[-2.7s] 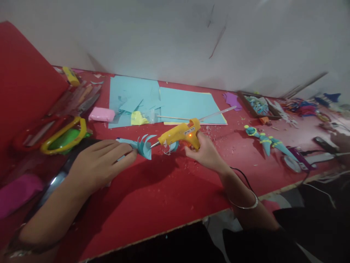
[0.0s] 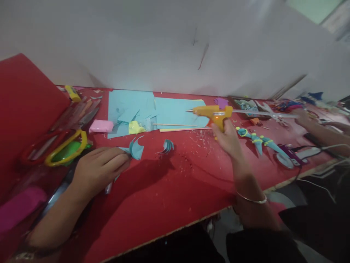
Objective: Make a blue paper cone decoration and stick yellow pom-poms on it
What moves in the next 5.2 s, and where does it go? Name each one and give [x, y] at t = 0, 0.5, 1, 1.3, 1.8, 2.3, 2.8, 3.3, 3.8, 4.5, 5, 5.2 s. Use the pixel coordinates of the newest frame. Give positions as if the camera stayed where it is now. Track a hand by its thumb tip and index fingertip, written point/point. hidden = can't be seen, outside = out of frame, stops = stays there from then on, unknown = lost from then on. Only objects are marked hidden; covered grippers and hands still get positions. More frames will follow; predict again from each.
yellow hot glue gun: [214, 114] [243, 132] stops
blue paper cone with curled fringe: [133, 150] [135, 149] [135, 149] [135, 149] [137, 151] [153, 163] [158, 168] stops
curled blue paper fringe piece: [168, 147] [168, 147] [168, 147] [168, 147] [168, 146] [166, 156] [165, 166] [163, 167] [163, 169] hidden hidden hidden
left hand: [127, 155]/[125, 163] [129, 157]/[128, 161] [129, 155]/[127, 161] [129, 154]/[125, 161] [131, 157]/[128, 162] [141, 172]/[140, 176] [145, 172]/[146, 177] [146, 172]/[146, 177] [145, 172]/[146, 176] [152, 172]/[148, 174] [152, 170]/[149, 170] [154, 170]/[151, 170]
right hand: [213, 124]/[213, 120] [241, 139]/[244, 135] [244, 145]/[244, 149] [201, 142]/[200, 142] [174, 145]/[172, 143] [172, 149]/[170, 151] [165, 159]/[165, 161] [165, 161]/[164, 162] [165, 163]/[164, 164] [166, 164]/[167, 167] stops

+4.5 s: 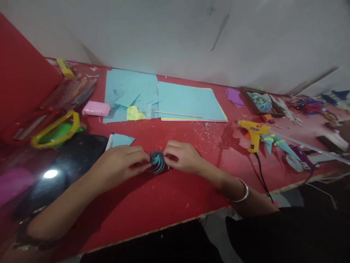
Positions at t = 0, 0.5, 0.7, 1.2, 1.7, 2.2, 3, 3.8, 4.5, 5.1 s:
right hand: [164, 156]/[166, 160] [164, 157]/[165, 161] [162, 158]/[164, 161] [163, 156]/[164, 160] [163, 158]/[162, 159] [161, 158]/[162, 160] [161, 159]/[161, 160] [165, 161]/[159, 161] [161, 165]/[156, 162] [161, 164]/[158, 163]

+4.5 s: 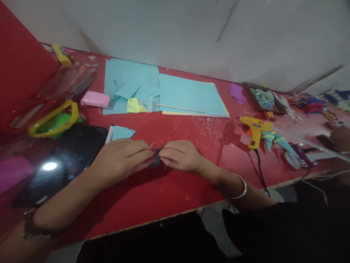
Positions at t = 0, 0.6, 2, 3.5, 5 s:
blue paper cone with curled fringe: [156, 157] [156, 156] [156, 155] [150, 162] [155, 158]
left hand: [152, 157]/[148, 157] [153, 156]/[149, 157] [155, 159]/[155, 153] [160, 172]/[163, 134] [165, 170]/[162, 131]
right hand: [161, 158]/[157, 155] [162, 157]/[159, 156] [164, 152]/[164, 155] [156, 174]/[150, 150] [154, 166]/[153, 153]

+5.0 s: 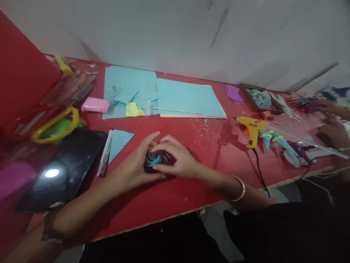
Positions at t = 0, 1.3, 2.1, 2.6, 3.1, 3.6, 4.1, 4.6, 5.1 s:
blue paper cone with curled fringe: [154, 160] [149, 161] [147, 165] [145, 155] [147, 157] [151, 154] stops
left hand: [164, 172]/[159, 133] [157, 162]/[162, 147] [157, 165]/[154, 166] [161, 161]/[155, 162] [162, 160]/[155, 159] [159, 157]/[158, 143] [145, 155]/[145, 143] [145, 155]/[147, 150] [149, 154]/[145, 148]
right hand: [152, 168]/[151, 155] [159, 160]/[158, 154] [158, 168]/[158, 155] [153, 171]/[153, 152] [150, 171]/[151, 152] [157, 155]/[152, 149] [156, 152]/[152, 149] [157, 152]/[151, 152] [155, 153]/[152, 154]

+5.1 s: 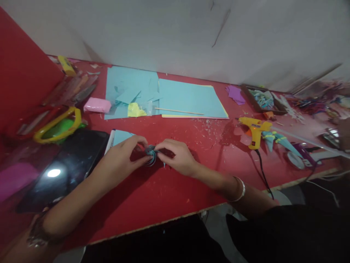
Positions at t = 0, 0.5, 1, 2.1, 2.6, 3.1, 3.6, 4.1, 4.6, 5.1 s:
left hand: [151, 154]/[147, 148] [150, 156]/[148, 155] [151, 155]/[150, 159] [152, 155]/[149, 161] [153, 157]/[152, 158] [152, 158]/[149, 163] [153, 158]/[146, 165] [151, 158]/[149, 160] [153, 161]/[148, 152] [132, 144]/[129, 134]
right hand: [157, 153]/[154, 154] [161, 154]/[157, 154] [158, 154]/[156, 158] [158, 154]/[156, 162] [163, 156]/[160, 157] [161, 158]/[157, 159] [160, 157]/[156, 161] [167, 147]/[170, 145] [166, 149]/[168, 152] [166, 142]/[165, 151]

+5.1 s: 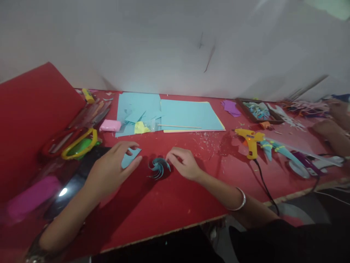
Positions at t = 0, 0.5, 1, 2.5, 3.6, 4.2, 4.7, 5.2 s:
yellow hot glue gun: [250, 140] [250, 140] [250, 140] [250, 140] [250, 140] [250, 140] [250, 140] [234, 138]
plain blue paper cone: [130, 157] [132, 154] [131, 147] [134, 151] [154, 167] [152, 164] [144, 156] [139, 151]
left hand: [139, 157]/[137, 149] [134, 159]/[131, 149] [127, 154]/[128, 155] [147, 152]/[142, 153] [143, 165]/[149, 161] [147, 166]/[153, 166] [150, 161]/[152, 163] [141, 156]/[138, 161]
right hand: [168, 155]/[167, 163] [156, 178]/[149, 163] [156, 180]/[151, 156] [160, 175]/[159, 147] [150, 183]/[153, 176] [152, 176]/[151, 167] [241, 145]/[248, 158] unknown

